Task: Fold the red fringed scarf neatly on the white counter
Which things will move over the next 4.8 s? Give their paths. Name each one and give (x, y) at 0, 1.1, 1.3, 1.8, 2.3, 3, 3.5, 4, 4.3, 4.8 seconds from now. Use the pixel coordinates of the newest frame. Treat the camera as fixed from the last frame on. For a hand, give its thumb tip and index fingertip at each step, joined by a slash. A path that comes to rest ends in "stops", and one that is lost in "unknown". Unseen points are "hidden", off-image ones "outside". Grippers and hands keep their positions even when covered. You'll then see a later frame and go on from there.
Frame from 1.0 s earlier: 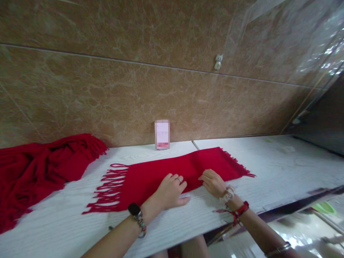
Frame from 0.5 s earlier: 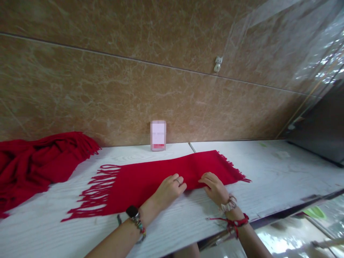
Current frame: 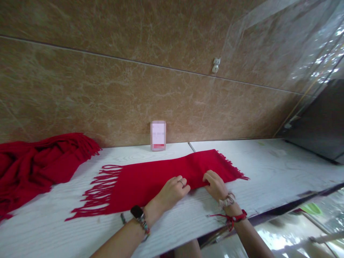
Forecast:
left hand: (185, 189)/(185, 191) (188, 201)/(187, 197) (187, 205)/(187, 196) (188, 210)/(188, 195) (186, 211)/(189, 194) (184, 196)/(190, 190) (173, 197)/(176, 201) (176, 193)/(177, 177) (175, 194)/(175, 176) (170, 182)/(168, 169)
right hand: (209, 182)/(203, 184) (194, 184)/(186, 190) (190, 175)/(183, 181) (185, 164)/(178, 166) (179, 163)/(175, 157) (183, 169)/(181, 158) (183, 175)/(182, 162) (185, 181)/(183, 162) (190, 192)/(183, 164) (193, 194)/(182, 168)

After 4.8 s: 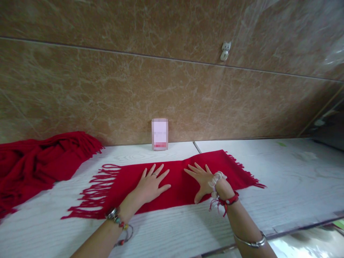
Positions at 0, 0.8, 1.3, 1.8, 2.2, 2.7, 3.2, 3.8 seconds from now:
red fringed scarf: (171, 181) (169, 179) (169, 180) (175, 169) (226, 171) (219, 172) (163, 171) (153, 169)
left hand: (170, 185)/(168, 170) (158, 167)/(161, 164) (158, 163)/(156, 163) (174, 142)/(173, 140) (229, 150)/(223, 142) (207, 165)/(202, 152) (151, 162)/(156, 154) (135, 184)/(148, 172)
right hand: (194, 201)/(184, 170) (159, 198)/(157, 200) (162, 198)/(162, 201) (188, 183)/(178, 179) (263, 170)/(255, 169) (253, 181)/(243, 171) (189, 186)/(180, 174) (169, 175)/(159, 172)

